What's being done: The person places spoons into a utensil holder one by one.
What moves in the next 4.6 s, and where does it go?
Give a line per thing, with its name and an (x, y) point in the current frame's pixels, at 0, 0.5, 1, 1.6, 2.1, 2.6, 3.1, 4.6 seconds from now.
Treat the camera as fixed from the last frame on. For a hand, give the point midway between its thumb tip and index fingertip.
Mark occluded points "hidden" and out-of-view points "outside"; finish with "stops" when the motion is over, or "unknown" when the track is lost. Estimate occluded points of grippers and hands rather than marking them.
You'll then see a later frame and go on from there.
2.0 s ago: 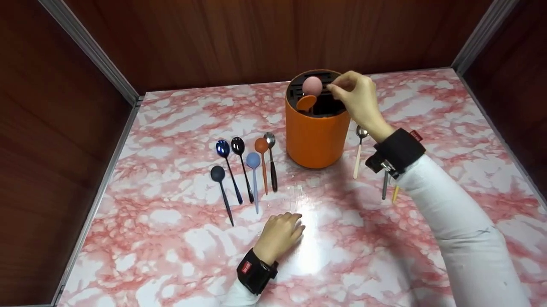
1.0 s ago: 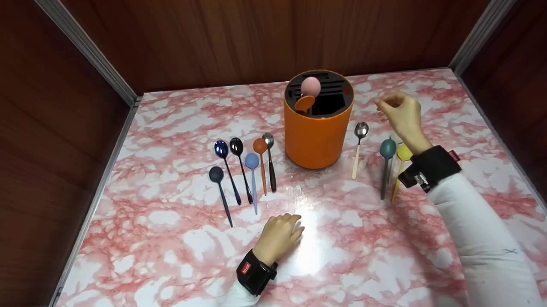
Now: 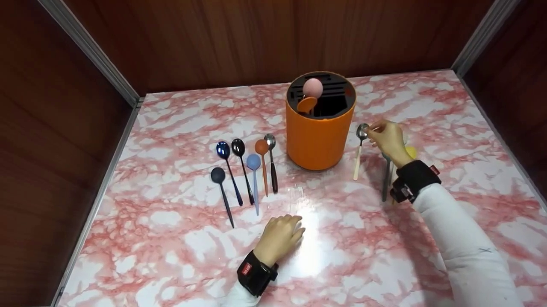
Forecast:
steel spoon with cream handle: (360, 151) (360, 151) (360, 151) (360, 152) (364, 154) (365, 155) (365, 155) (366, 116)
right hand: (371, 127) (371, 135) (368, 140) (366, 148) (370, 151) (368, 150) (367, 152) (368, 113)

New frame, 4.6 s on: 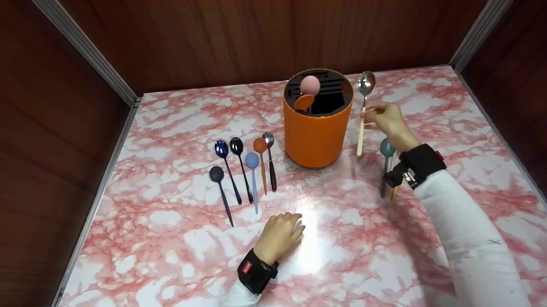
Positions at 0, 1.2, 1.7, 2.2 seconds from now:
steel spoon with cream handle: (363, 113) (356, 85) (342, 69) hidden
right hand: (366, 110) (357, 83) (343, 71) unknown

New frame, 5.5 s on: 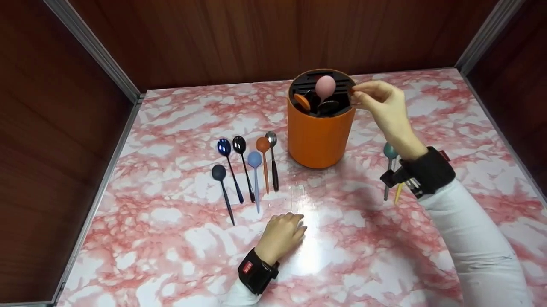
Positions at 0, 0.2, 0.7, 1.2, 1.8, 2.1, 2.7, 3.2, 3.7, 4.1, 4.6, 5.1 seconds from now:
left hand: (308, 219) (308, 218) (308, 219) (309, 219) (306, 211) (301, 203) (287, 172) (281, 156) (280, 152) (278, 150) stops
right hand: (358, 88) (362, 97) (357, 129) (346, 157) (346, 175) (350, 177) (352, 181) (354, 183) (356, 183) stops

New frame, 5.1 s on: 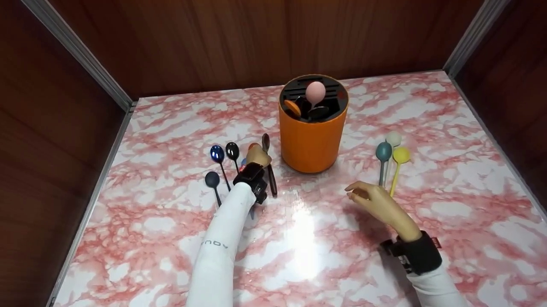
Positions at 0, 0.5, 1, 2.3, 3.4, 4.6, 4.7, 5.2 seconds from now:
steel spoon with dark brown handle: (270, 165) (272, 162) (271, 167) (296, 184) (302, 186) (338, 130) (341, 122) (346, 96)
left hand: (270, 153) (276, 154) (273, 158) (300, 175) (306, 178) (288, 187) (286, 188) (284, 191)
right hand: (351, 191) (350, 191) (344, 189) (320, 194) (309, 197) (338, 148) (340, 141) (344, 118)

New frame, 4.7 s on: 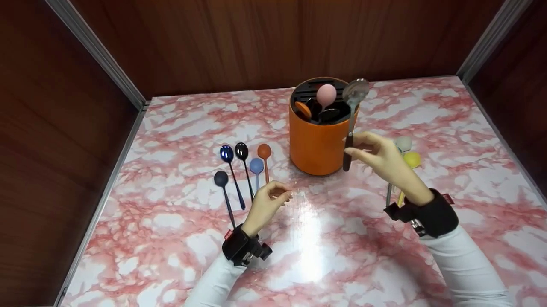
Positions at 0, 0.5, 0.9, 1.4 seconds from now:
steel spoon with dark brown handle: (351, 125) (358, 98) (358, 63) hidden
right hand: (350, 144) (355, 121) (350, 91) unknown

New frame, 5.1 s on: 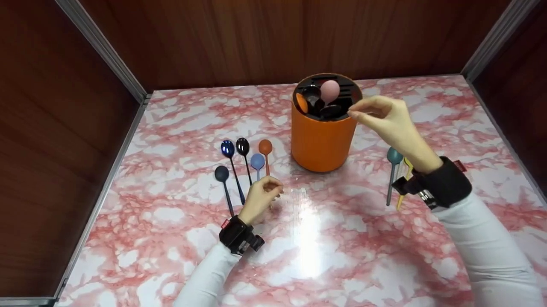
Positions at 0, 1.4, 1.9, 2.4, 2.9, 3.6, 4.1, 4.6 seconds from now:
light blue plastic spoon: (258, 177) (258, 177) (260, 183) (259, 183) (259, 182) (263, 177) (270, 173) (281, 176)
left hand: (286, 184) (268, 173) (265, 169) (262, 172) (263, 174) (266, 167) (273, 164) (284, 167)
right hand: (355, 110) (351, 170) (352, 180) (354, 185) (354, 187) (351, 190) (348, 190) (344, 190)

